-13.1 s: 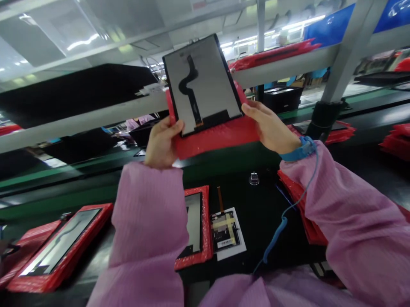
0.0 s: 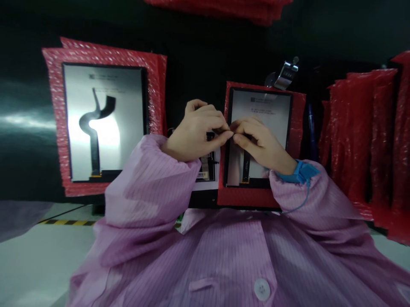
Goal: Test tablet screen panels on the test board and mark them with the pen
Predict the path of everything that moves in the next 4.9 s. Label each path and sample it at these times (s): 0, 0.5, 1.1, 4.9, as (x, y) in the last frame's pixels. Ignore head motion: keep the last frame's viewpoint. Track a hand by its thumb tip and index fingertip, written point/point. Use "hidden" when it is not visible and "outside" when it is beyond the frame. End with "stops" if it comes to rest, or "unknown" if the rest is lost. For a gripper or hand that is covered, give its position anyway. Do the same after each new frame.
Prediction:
left hand: (229, 132)/(224, 138) (228, 134)/(220, 139) (203, 170)/(211, 172) unknown
right hand: (232, 137)/(238, 144) (231, 139)/(235, 145) (282, 167)/(284, 151) (222, 160)/(232, 112)

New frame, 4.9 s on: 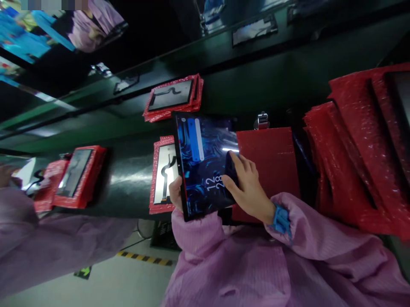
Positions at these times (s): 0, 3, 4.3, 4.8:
clear protective film: hidden (227, 144) (262, 154) hidden
right hand: (220, 178)/(226, 152) (233, 109)/(238, 120) (270, 119)/(269, 122) (238, 112)/(244, 125)

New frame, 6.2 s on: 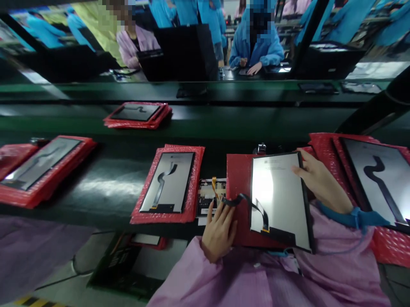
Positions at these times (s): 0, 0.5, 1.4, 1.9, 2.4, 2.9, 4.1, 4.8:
tablet screen panel with black flex cable: (260, 193) (257, 193) (255, 192) (255, 192) (255, 192) (255, 192) (256, 191) (246, 192)
red bubble-wrap sleeve: (258, 200) (258, 200) (258, 200) (258, 200) (258, 200) (258, 200) (257, 199) (248, 196)
left hand: (233, 220)/(237, 207) (229, 214)/(233, 197) (228, 187)/(230, 192) (230, 187)/(232, 192) (230, 187)/(231, 192) (230, 187)/(231, 192) (247, 221)/(241, 196) (220, 209)/(218, 192)

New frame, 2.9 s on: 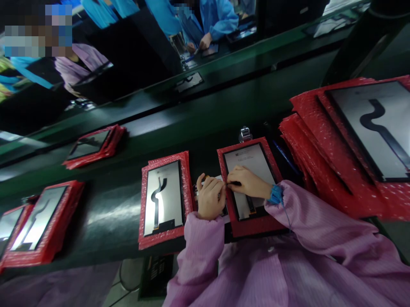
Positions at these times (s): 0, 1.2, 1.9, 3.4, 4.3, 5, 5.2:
tablet screen panel with black flex cable: (250, 181) (252, 179) (237, 187) (159, 201) (159, 201) (159, 201) hidden
red bubble-wrap sleeve: (252, 188) (255, 187) (240, 191) (161, 207) (161, 207) (161, 207) hidden
left hand: (223, 185)/(226, 189) (251, 212)/(236, 191) (215, 213)/(210, 195) (273, 216)/(279, 217) (269, 204)/(273, 205) (74, 93)/(112, 87) unknown
right hand: (228, 186)/(228, 188) (260, 141)/(255, 142) (265, 138)/(262, 140) (340, 211)/(338, 210) unknown

